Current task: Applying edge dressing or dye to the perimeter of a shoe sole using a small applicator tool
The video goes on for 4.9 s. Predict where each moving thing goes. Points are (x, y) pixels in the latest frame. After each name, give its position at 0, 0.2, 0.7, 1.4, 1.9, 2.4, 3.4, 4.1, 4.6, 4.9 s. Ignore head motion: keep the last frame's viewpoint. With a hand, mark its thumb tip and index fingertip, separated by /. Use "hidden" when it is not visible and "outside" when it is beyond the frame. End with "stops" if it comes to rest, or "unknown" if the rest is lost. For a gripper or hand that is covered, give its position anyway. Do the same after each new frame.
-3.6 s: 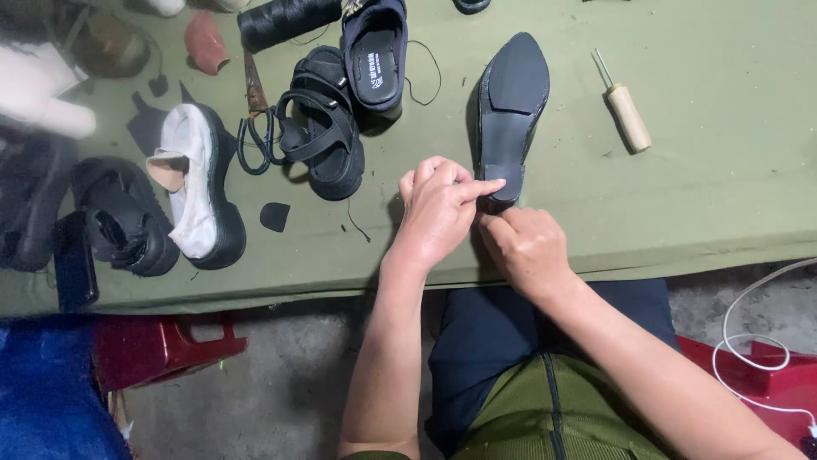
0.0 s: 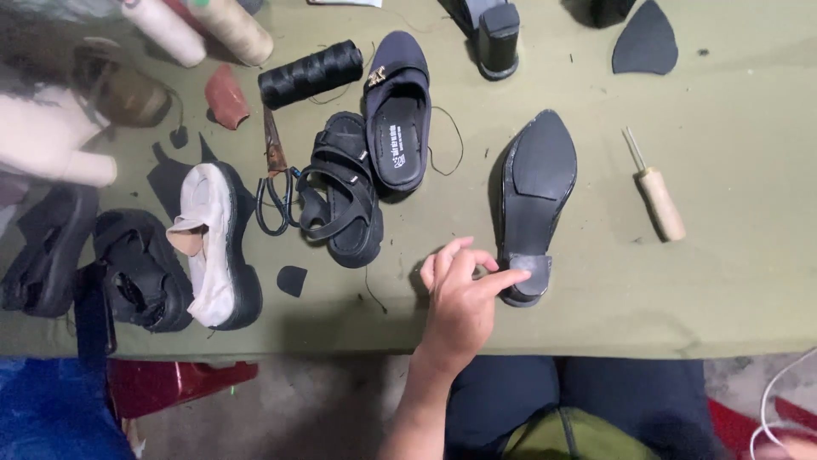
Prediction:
small orange-brown applicator: hidden (636, 371) (612, 181) (564, 111) (562, 153) (568, 174) (560, 159) (557, 194) (553, 220) (550, 253)
left hand: (496, 273)/(523, 276) (483, 293)/(525, 281) (541, 302)/(533, 292) (513, 293)/(498, 280) (511, 293)/(500, 280) (511, 295)/(499, 282) (515, 296)/(505, 281) (513, 297)/(503, 283) (525, 298)/(514, 286) (537, 300)/(531, 292)
right hand: outside/(694, 450) (674, 403)/(642, 385) (626, 191)/(631, 155) (576, 119)/(563, 108) (571, 167)/(562, 152) (565, 192)/(575, 169) (569, 163)/(568, 149) (563, 197)/(563, 192) (559, 224)/(559, 216) (557, 261)/(549, 248)

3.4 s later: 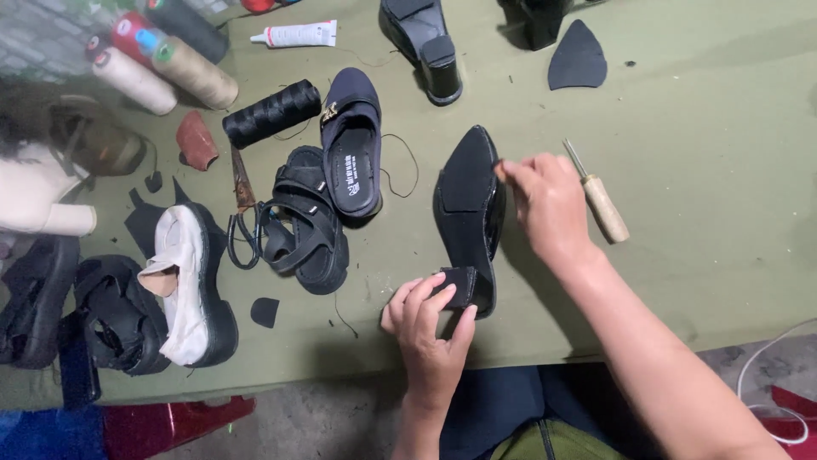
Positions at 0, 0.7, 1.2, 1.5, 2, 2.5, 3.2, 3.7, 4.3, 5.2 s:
small orange-brown applicator: (500, 171) (500, 205) (498, 229) (499, 261) (469, 148) (467, 155) (502, 200) (474, 206) (509, 129) (494, 248)
left hand: (468, 306)/(454, 293) (468, 307)/(454, 294) (478, 308)/(464, 297) (488, 308)/(479, 301) (480, 308)/(472, 300) (477, 307)/(469, 298) (483, 308)/(473, 301) (482, 310)/(473, 301) (473, 307)/(466, 297) (468, 308)/(455, 295)
right hand: (509, 174)/(506, 161) (506, 207)/(506, 202) (504, 234)/(502, 225) (507, 269)/(497, 257) (470, 148)/(475, 146) (498, 158)/(465, 157) (515, 211)/(502, 199) (488, 208)/(475, 198) (528, 133)/(512, 120) (500, 261)/(499, 253)

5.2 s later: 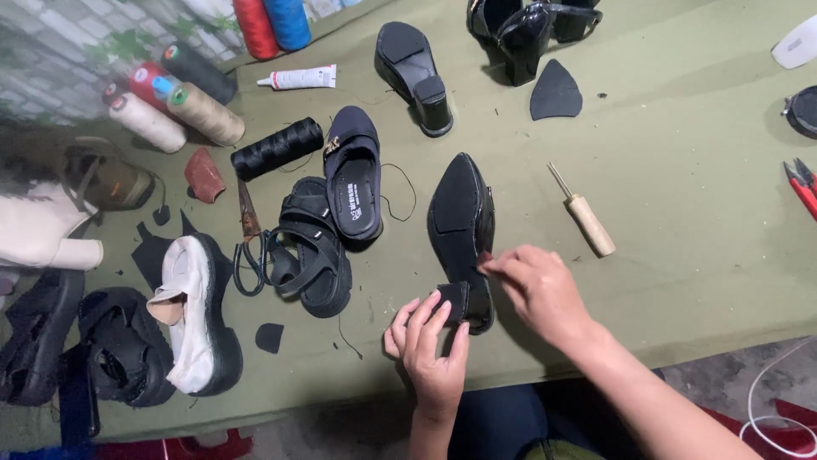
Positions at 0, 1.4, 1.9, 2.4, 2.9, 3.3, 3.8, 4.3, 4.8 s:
black pointed-toe heeled shoe: (462, 239) (471, 237) (462, 235) (453, 237) (457, 261) (452, 252) (462, 250) (472, 246) (477, 245)
small orange-brown applicator: (484, 263) (517, 209) (465, 241) (451, 196) (450, 224) (450, 248) (455, 247) (489, 260) (503, 284)
left hand: (463, 321)/(450, 308) (478, 316)/(478, 308) (477, 312)/(481, 310) (482, 314)/(486, 309) (484, 312)/(487, 308) (467, 330)/(476, 312) (472, 328)/(478, 317) (479, 324)/(481, 310) (482, 324)/(484, 310)
right hand: (490, 275)/(489, 267) (539, 219)/(531, 211) (480, 247)/(470, 234) (465, 197)/(460, 189) (455, 202)/(458, 209) (475, 250)/(453, 246) (462, 246)/(460, 250) (510, 272)/(498, 266) (518, 295)/(507, 289)

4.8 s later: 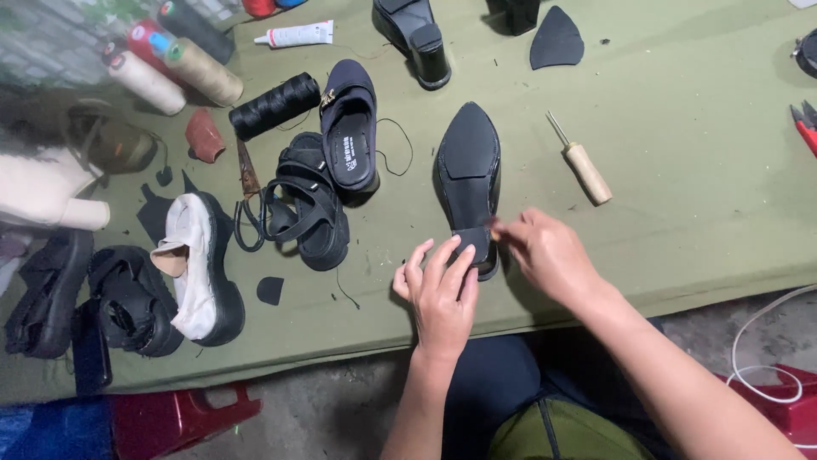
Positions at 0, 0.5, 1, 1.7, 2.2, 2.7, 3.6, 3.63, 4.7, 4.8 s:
black pointed-toe heeled shoe: (467, 185) (462, 187) (469, 193) (469, 197) (455, 206) (440, 208) (458, 195) (457, 196) (452, 201) (458, 198)
small orange-brown applicator: (495, 231) (494, 275) (485, 291) (472, 297) (492, 301) (442, 254) (426, 235) (423, 236) (418, 194) (456, 145)
left hand: (472, 265)/(473, 249) (463, 268)/(456, 251) (451, 273)/(473, 257) (447, 269)/(471, 259) (416, 274)/(467, 248) (456, 308)/(463, 280) (492, 317)/(479, 265) (493, 317)/(479, 266) (490, 308)/(466, 267) (500, 307)/(469, 269)
right hand: (510, 242)/(499, 236) (509, 285)/(503, 281) (501, 307)/(492, 294) (493, 300)/(484, 300) (512, 310)/(502, 299) (451, 260)/(449, 247) (434, 233)/(427, 230) (434, 235)/(424, 234) (438, 199)/(423, 187) (476, 141)/(466, 128)

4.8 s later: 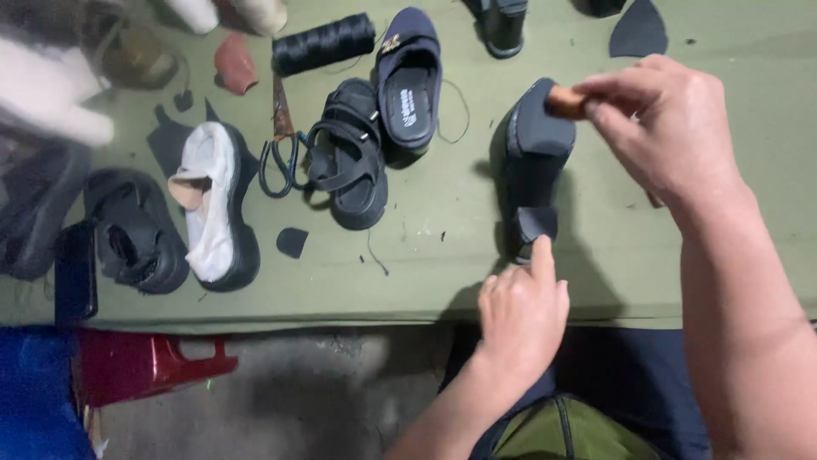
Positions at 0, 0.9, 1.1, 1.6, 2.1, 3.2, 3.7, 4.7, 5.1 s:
black pointed-toe heeled shoe: (536, 166) (552, 158) (551, 158) (536, 176) (553, 163) (543, 165) (537, 167) stops
small orange-brown applicator: (566, 102) (554, 58) (562, 103) (507, 143) (614, 68) (578, 109) (587, 83) (570, 165) (550, 184)
left hand: (560, 288)/(540, 242) (530, 140)/(543, 137) (530, 141)/(541, 139) (469, 149)/(490, 132) (517, 134)/(543, 119) (540, 130)/(541, 110) (534, 133)/(534, 113) (526, 136)/(526, 116) (525, 136)/(526, 118)
right hand: (591, 101)/(582, 85) (569, 66)/(563, 64) (573, 115)/(567, 120) (522, 140)/(522, 146) (642, 70)/(628, 62) (585, 122)/(575, 117) (601, 90)/(595, 93) (583, 173)/(577, 168) (565, 193)/(558, 190)

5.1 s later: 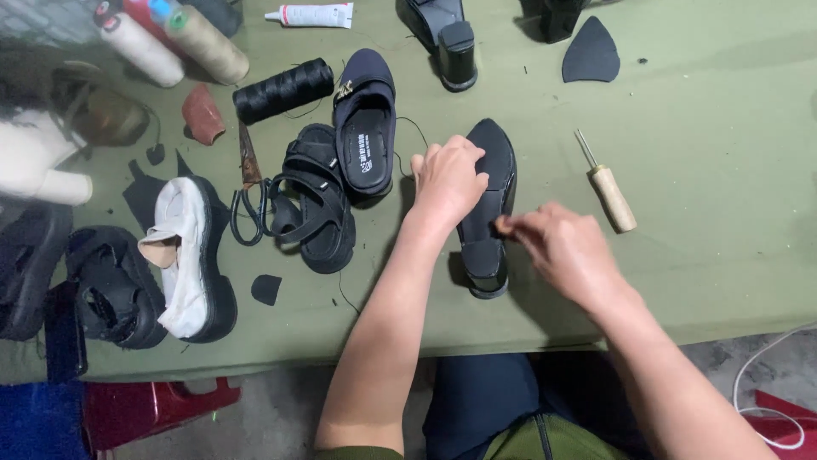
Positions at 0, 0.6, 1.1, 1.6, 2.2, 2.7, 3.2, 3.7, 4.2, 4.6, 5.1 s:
small orange-brown applicator: (503, 225) (526, 193) (529, 181) (542, 185) (488, 142) (463, 138) (457, 146) (493, 193) (521, 223) stops
left hand: (477, 176)/(478, 156) (479, 176)/(479, 157) (479, 177)/(480, 159) (481, 166)/(483, 136) (494, 296)/(446, 251) (493, 290)/(451, 256) (493, 284)/(456, 259) (496, 281)/(462, 257) (500, 280)/(463, 255) stops
right hand: (518, 234)/(512, 230) (544, 201)/(542, 196) (546, 186)/(545, 183) (565, 194)/(555, 187) (499, 143)/(497, 136) (465, 137)/(471, 131) (456, 148)/(465, 138) (510, 204)/(504, 190) (543, 229)/(533, 214) (544, 233)/(534, 221) (535, 232)/(526, 221)

